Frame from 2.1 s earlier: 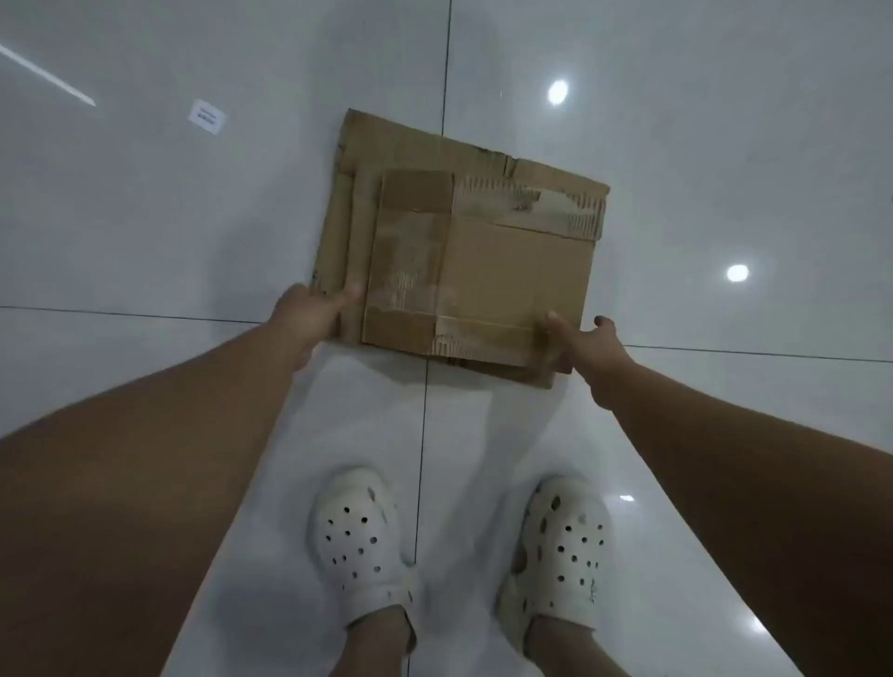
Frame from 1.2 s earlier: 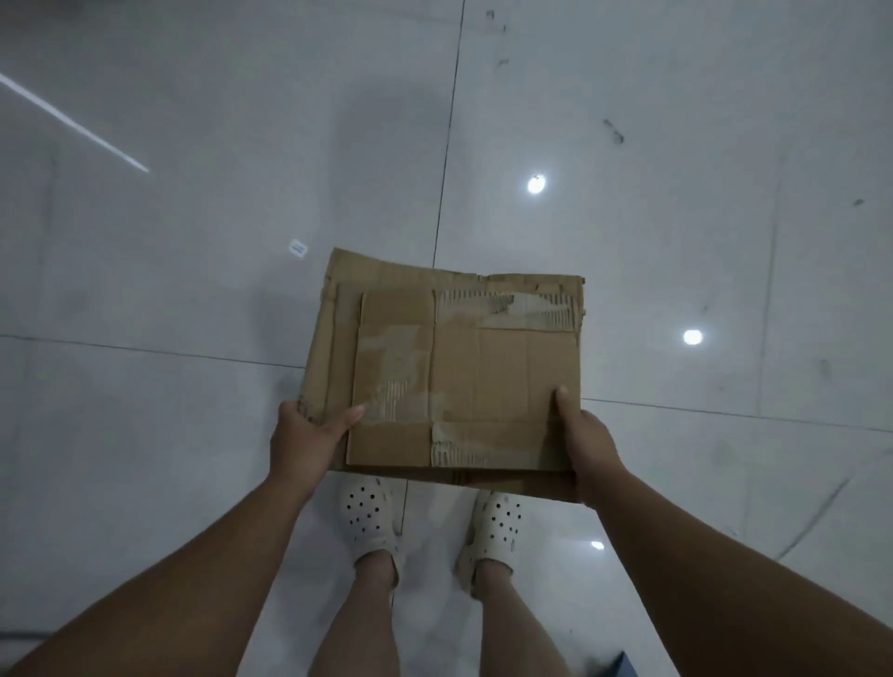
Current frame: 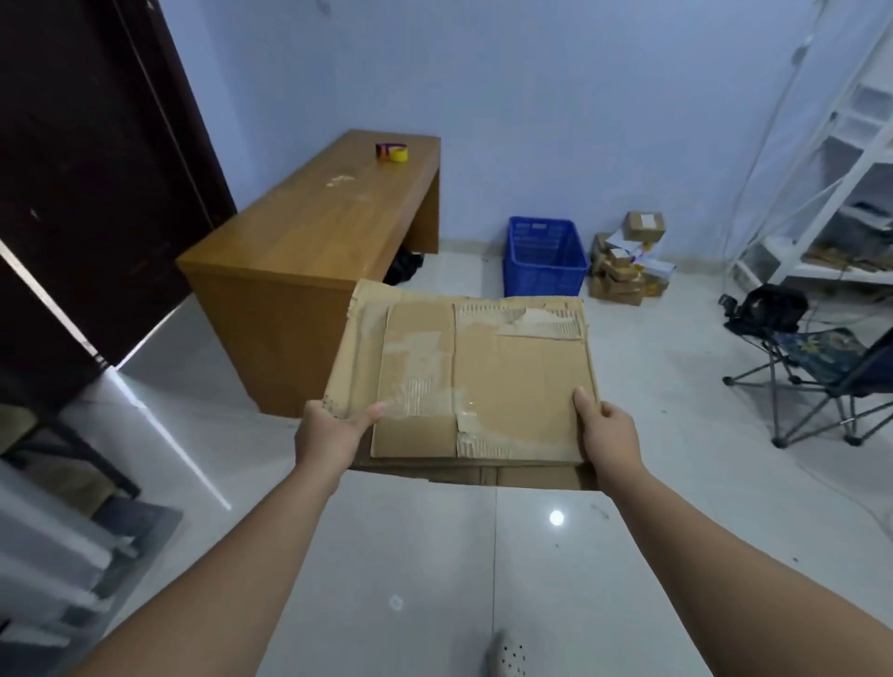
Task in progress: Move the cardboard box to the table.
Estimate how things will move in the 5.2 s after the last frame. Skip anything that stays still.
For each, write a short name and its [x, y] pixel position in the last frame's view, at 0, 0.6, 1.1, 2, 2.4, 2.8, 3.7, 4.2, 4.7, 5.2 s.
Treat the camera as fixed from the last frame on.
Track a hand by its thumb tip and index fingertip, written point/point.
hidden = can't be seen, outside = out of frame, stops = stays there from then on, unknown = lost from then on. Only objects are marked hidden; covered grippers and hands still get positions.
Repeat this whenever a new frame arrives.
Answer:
stack of flattened cardboard boxes: [460, 384] [478, 240] [462, 186] [481, 148] [493, 133] [479, 120] [432, 112] [405, 120] [364, 146] [360, 164]
small cardboard box: [479, 381] [485, 246] [470, 196] [485, 158] [496, 144] [481, 129] [427, 122] [400, 130] [364, 156] [362, 177]
left hand: [384, 399]/[338, 402] [417, 263]/[385, 278] [415, 212]/[379, 225] [449, 170]/[430, 181] [464, 156]/[445, 164] [453, 141]/[432, 154] [425, 136]/[416, 150] [401, 138]/[393, 153] [360, 170]/[350, 189] [359, 187]/[355, 205]
right hand: [576, 386]/[567, 412] [551, 245]/[546, 261] [523, 190]/[520, 204] [524, 150]/[522, 160] [529, 136]/[527, 146] [512, 118]/[511, 129] [439, 110]/[436, 120] [411, 121]/[408, 133] [377, 142]/[377, 152] [373, 165]/[371, 168]

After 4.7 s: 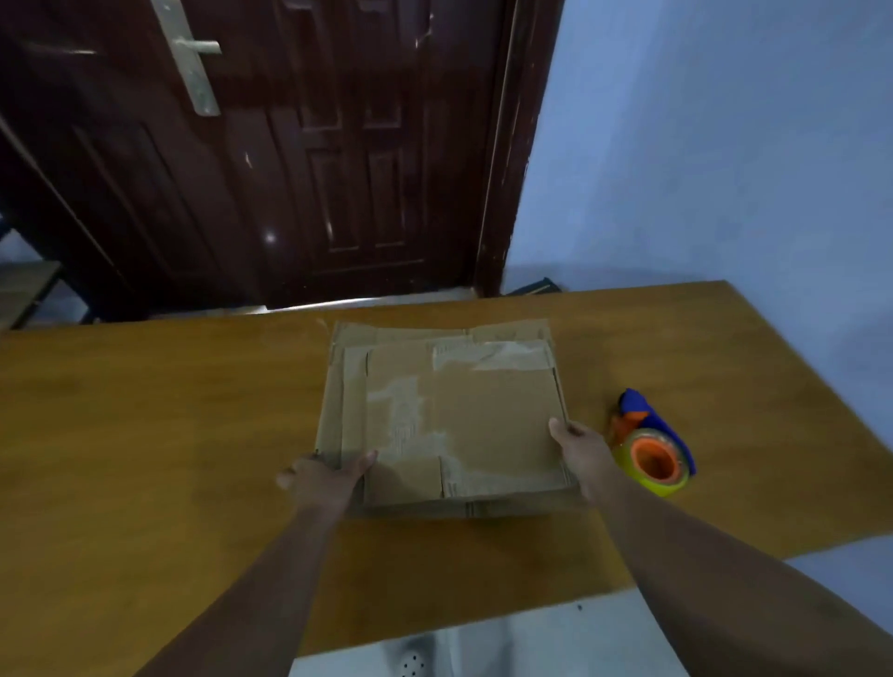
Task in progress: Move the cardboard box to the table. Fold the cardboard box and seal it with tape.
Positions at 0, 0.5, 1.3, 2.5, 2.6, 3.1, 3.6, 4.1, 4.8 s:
stack of flattened cardboard boxes: [444, 416] [426, 423] [357, 364] stops
small cardboard box: [465, 420] [444, 439] [350, 368] [432, 371] [434, 381] [475, 413] [483, 424] [475, 439] [476, 451]
left hand: [372, 453]/[307, 463] [359, 468]/[318, 486] [283, 395]/[257, 402] [364, 360]/[382, 364] [375, 371]/[387, 374] [458, 427]/[408, 373] [446, 398]/[423, 363] [443, 407]/[444, 402] [449, 439]/[396, 384]
right hand: [549, 418]/[551, 426] [513, 435]/[533, 426] [423, 382]/[435, 370] [498, 340]/[485, 372] [505, 345]/[494, 368] [580, 347]/[536, 366] [533, 358]/[529, 354] [504, 403]/[521, 388] [501, 427]/[495, 412]

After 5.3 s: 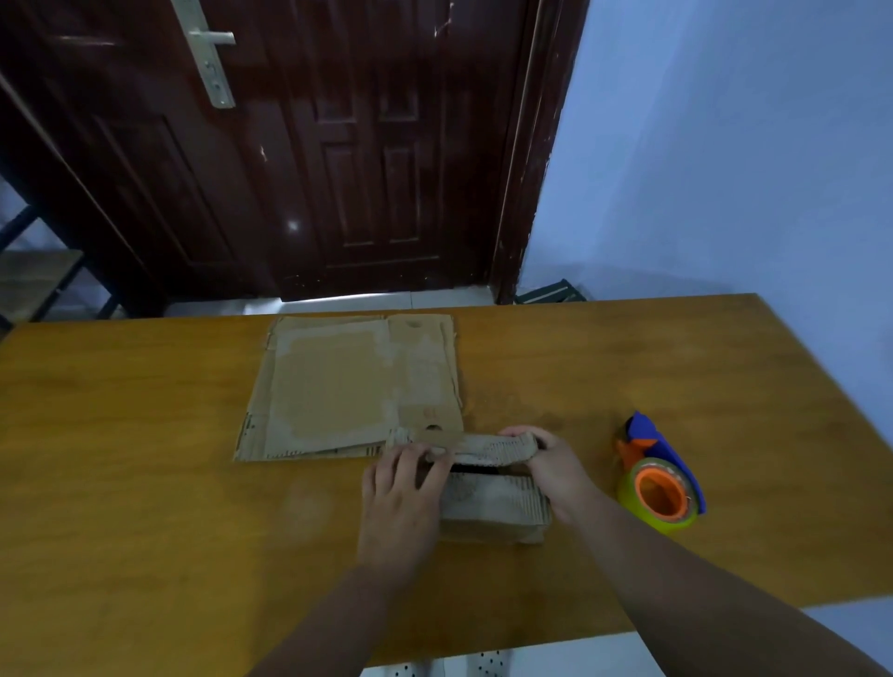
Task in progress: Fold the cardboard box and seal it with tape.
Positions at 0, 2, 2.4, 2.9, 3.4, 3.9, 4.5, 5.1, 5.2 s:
small cardboard box: [472, 489] [480, 462] [477, 466] [477, 456] [466, 444] [465, 444] [469, 453] stops
right hand: [507, 440]/[493, 435] [424, 525]/[410, 478] [416, 527]/[412, 481] [418, 507]/[418, 492] [457, 474]/[448, 411] [476, 434]/[466, 401] [520, 451]/[507, 432] [513, 431]/[512, 445] [502, 454]/[513, 445]

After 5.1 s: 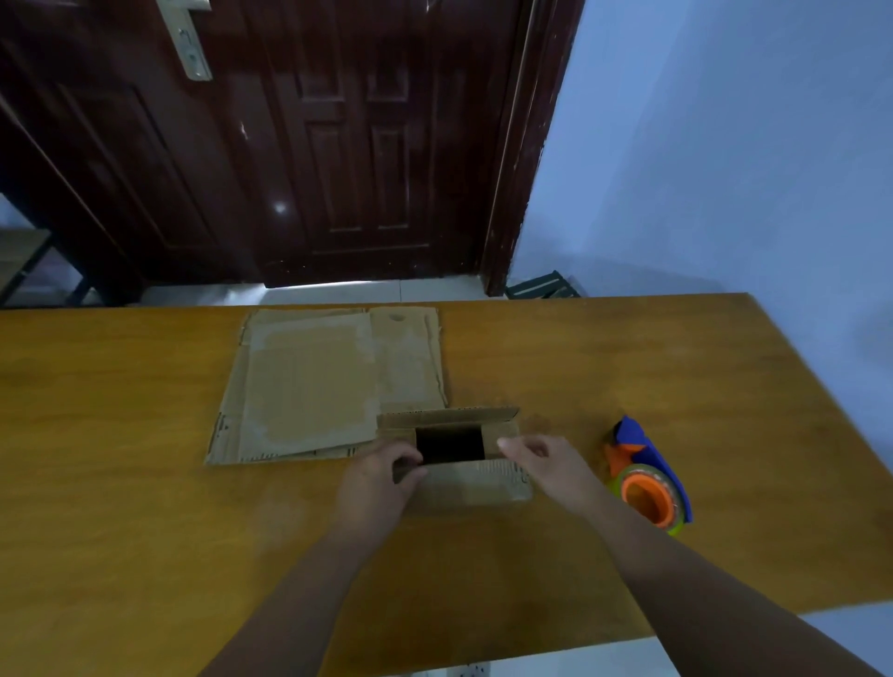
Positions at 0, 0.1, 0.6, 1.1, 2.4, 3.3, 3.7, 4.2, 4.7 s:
small cardboard box: [453, 461] [453, 461] [462, 465] [489, 459] [480, 466] stops
blue and orange tape dispenser: [646, 476] [646, 476] [646, 476] [634, 464] [485, 413] [523, 415] [544, 411] [544, 418] [535, 423]
left hand: [423, 463]/[420, 452] [427, 469]/[417, 440] [469, 505]/[443, 451] [482, 499]/[467, 437] [478, 423]/[457, 400] [376, 426]/[380, 420] [397, 452]/[391, 439] [396, 451]/[398, 452] [371, 461]/[390, 467]
right hand: [498, 442]/[497, 452] [486, 463]/[498, 453] [532, 452]/[548, 442] [637, 479]/[660, 447] [517, 426]/[508, 379] [543, 433]/[547, 378] [565, 440]/[558, 396] [557, 436]/[566, 397] [555, 438]/[558, 394]

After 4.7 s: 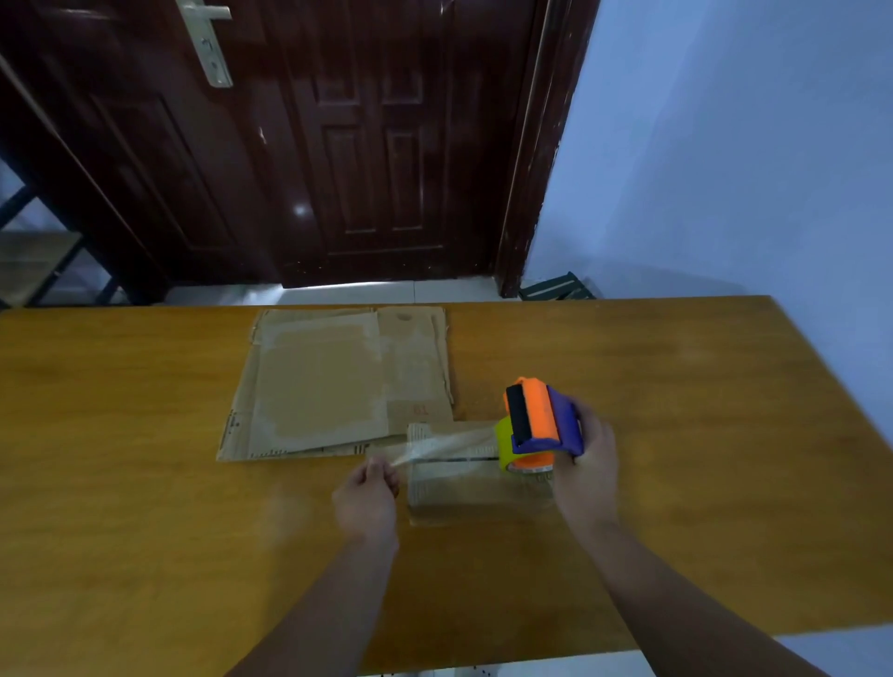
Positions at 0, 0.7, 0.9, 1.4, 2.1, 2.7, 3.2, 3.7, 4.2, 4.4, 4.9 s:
small cardboard box: [477, 468] [477, 468] [477, 468] [477, 468] [487, 468] [496, 463] [499, 460] [502, 456] stops
blue and orange tape dispenser: [537, 426] [571, 430] [567, 427] [564, 428] [559, 426] [542, 419] [565, 426] [573, 448] [580, 442] [578, 447] [580, 453]
left hand: [374, 460]/[392, 466] [393, 462]/[395, 465] [391, 465]/[397, 471] [402, 467]/[409, 475] [524, 504]/[462, 406] [529, 501]/[466, 400] [528, 499]/[469, 404] [527, 499]/[476, 409] [527, 500]/[473, 406] [526, 500]/[473, 407] [543, 500]/[507, 410]
right hand: [558, 441]/[561, 397] [570, 461]/[572, 463] [570, 458]/[573, 462] [570, 456]/[572, 460] [567, 455]/[576, 459] [582, 429]/[574, 382] [604, 435]/[604, 390] [606, 460]/[607, 421] [610, 444]/[610, 409] [605, 446]/[606, 412] [601, 464]/[604, 428]

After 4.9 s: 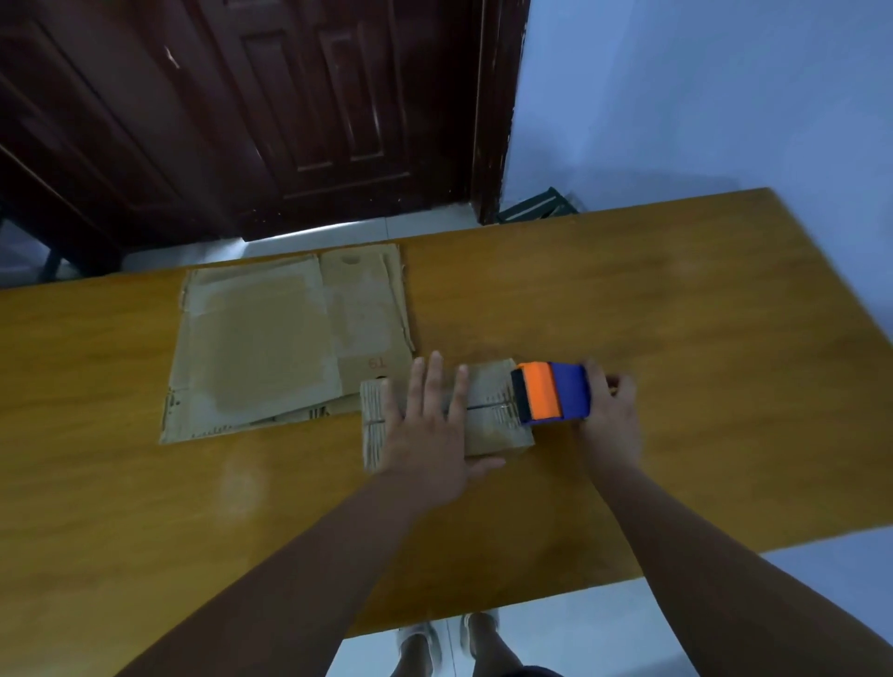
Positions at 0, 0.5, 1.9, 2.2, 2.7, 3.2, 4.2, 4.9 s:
small cardboard box: [446, 415] [374, 433] [324, 442] [323, 444] [317, 447] [322, 441] [315, 446] [315, 446]
blue and orange tape dispenser: [554, 392] [489, 397] [502, 403] [485, 413] [472, 415] [475, 407] [501, 363] [463, 333]
left hand: [509, 452]/[460, 360] [469, 454]/[431, 360] [424, 475]/[394, 371] [423, 474]/[397, 371] [422, 471]/[428, 402] [417, 477]/[426, 403] [456, 463]/[452, 447] [374, 340]/[420, 360]
right hand: [577, 401]/[579, 362] [498, 419]/[513, 356] [525, 412]/[504, 365] [513, 422]/[478, 371] [489, 416]/[456, 375] [470, 418]/[452, 381] [504, 366]/[483, 345] [456, 343]/[438, 303]

